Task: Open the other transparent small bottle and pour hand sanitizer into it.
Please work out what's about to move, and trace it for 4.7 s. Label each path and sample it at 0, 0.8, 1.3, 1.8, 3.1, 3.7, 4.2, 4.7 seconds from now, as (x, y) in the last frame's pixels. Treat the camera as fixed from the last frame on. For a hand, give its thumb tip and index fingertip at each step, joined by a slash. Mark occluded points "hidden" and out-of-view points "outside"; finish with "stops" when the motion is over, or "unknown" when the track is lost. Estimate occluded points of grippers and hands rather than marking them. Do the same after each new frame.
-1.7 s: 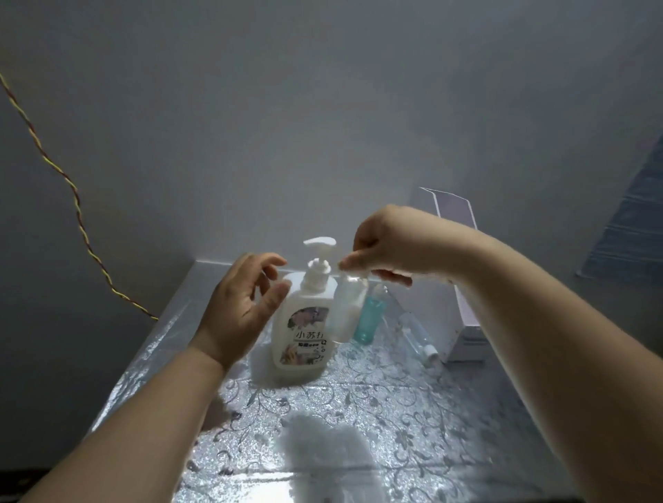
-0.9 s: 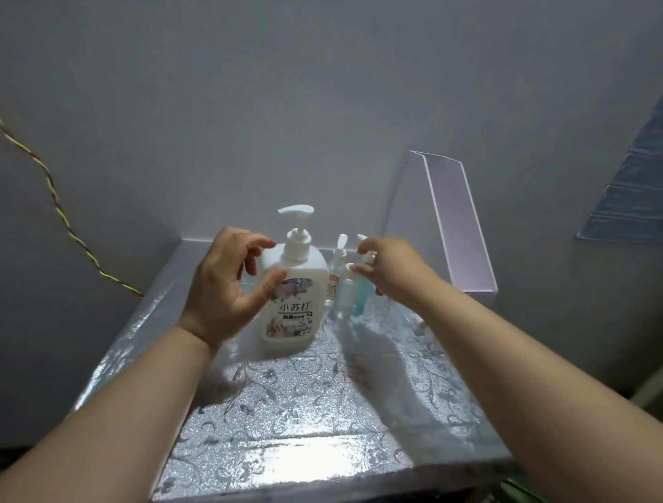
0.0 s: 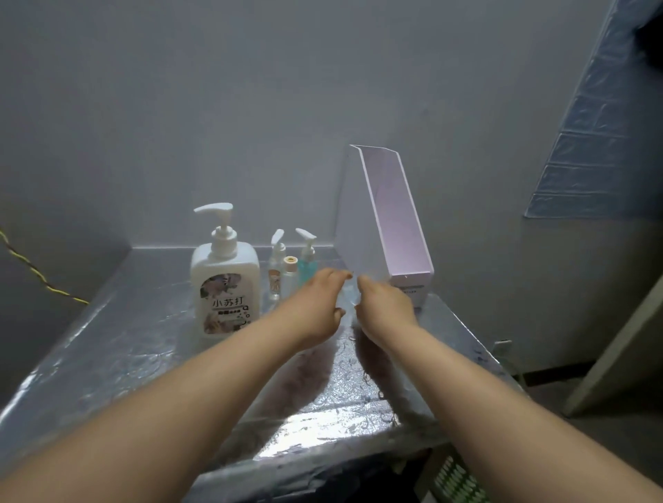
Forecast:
small clear plastic bottle: (350, 294) (257, 288) (225, 301) (236, 320) (173, 232) (184, 240) (180, 250) (180, 247)
small white bottle cap: (335, 293) (269, 260) (242, 284) (253, 294) (274, 334) stops
left hand: (345, 303)/(350, 265) (269, 297)/(262, 275) (230, 317)/(231, 283) (239, 337)/(235, 313) (180, 246)/(167, 217) (183, 254)/(173, 221) (196, 259)/(173, 223) (182, 257)/(170, 230)
right hand: (365, 298)/(362, 286) (264, 258)/(262, 254) (239, 289)/(237, 276) (256, 302)/(246, 290) (235, 180)/(219, 181) (211, 190)/(207, 192) (217, 200)/(213, 208) (206, 200)/(209, 205)

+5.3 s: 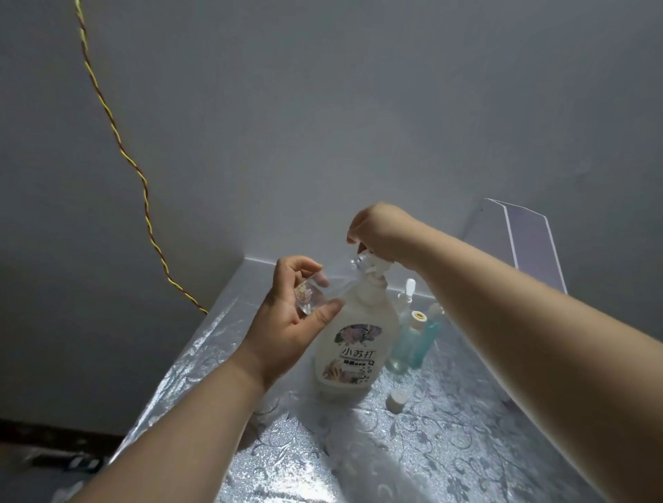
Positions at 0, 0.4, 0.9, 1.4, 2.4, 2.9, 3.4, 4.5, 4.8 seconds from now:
right hand: (359, 235)/(354, 238) (351, 251)/(346, 249) (350, 249)/(354, 250) (352, 243)/(356, 246) (357, 255)/(360, 251) unknown

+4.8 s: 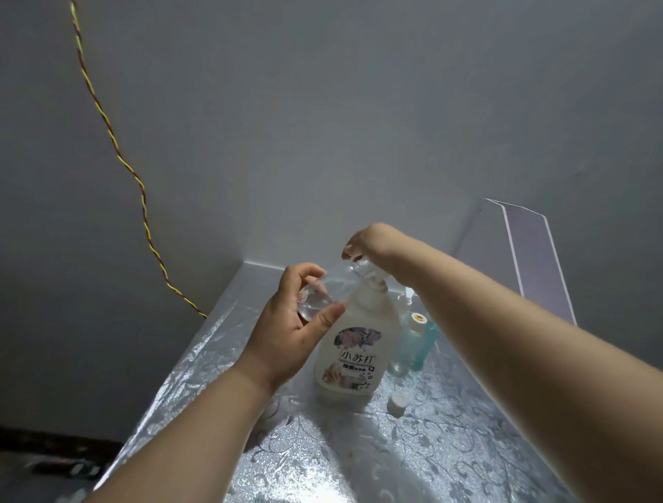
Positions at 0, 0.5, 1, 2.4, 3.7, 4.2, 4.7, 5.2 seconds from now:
right hand: (356, 251)/(348, 253) (353, 241)/(350, 242) (350, 235)/(351, 240) (355, 241)/(349, 246) (337, 239)/(344, 250) (344, 258)/(351, 258) (346, 252)/(352, 251) (337, 239)/(338, 252)

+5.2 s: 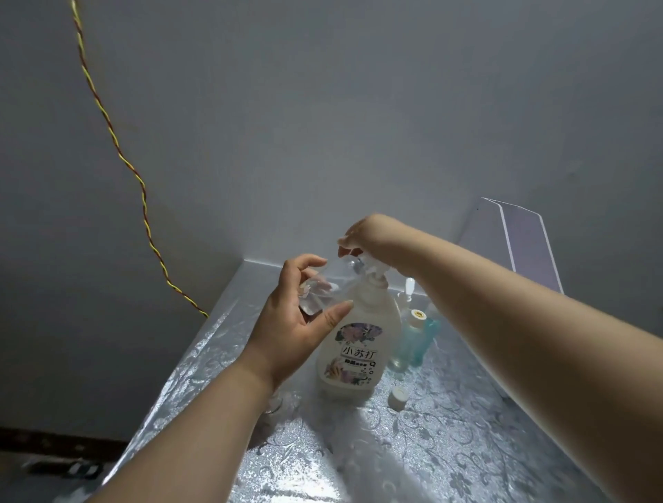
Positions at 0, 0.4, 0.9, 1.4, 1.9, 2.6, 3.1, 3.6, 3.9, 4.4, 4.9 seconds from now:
left hand: (353, 305)/(327, 262) (347, 302)/(329, 272) (348, 302)/(331, 274) (347, 301)/(330, 270) (347, 301)/(331, 271) (345, 300)/(329, 271) (348, 300)/(332, 270) (348, 304)/(333, 274) (349, 298)/(334, 267) (347, 301)/(331, 270) (344, 301)/(330, 276)
right hand: (339, 237)/(340, 250) (347, 253)/(343, 253) (346, 248)/(348, 252) (338, 240)/(342, 249) (336, 234)/(342, 239) (341, 226)/(348, 238) (344, 237)/(342, 249) (355, 250)/(345, 256) (350, 230)/(344, 238) (347, 247)/(344, 250) (347, 247)/(343, 249)

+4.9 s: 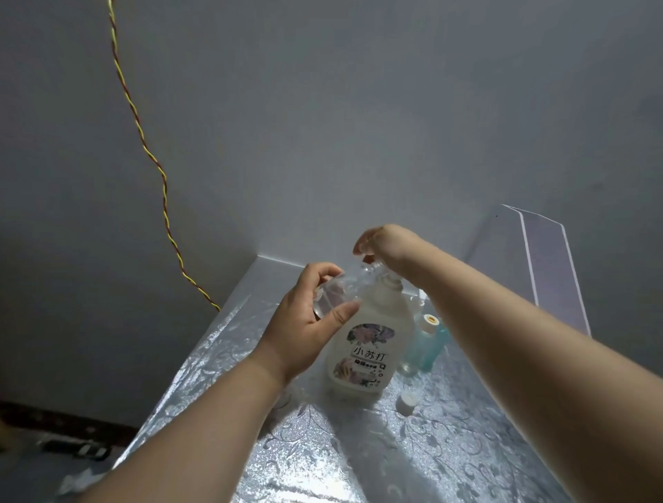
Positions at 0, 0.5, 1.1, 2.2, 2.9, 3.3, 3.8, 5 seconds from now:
left hand: (358, 301)/(344, 275) (357, 296)/(344, 266) (361, 299)/(348, 267) (364, 302)/(347, 273) (364, 298)/(349, 270) (362, 303)/(350, 271) (364, 299)/(352, 272) (368, 300)/(356, 267)
right hand: (362, 248)/(357, 249) (363, 241)/(357, 242) (370, 240)/(360, 243) (370, 240)/(367, 245) (363, 228)/(363, 251) (357, 234)/(355, 266) (356, 235)/(358, 258) (356, 237)/(357, 253)

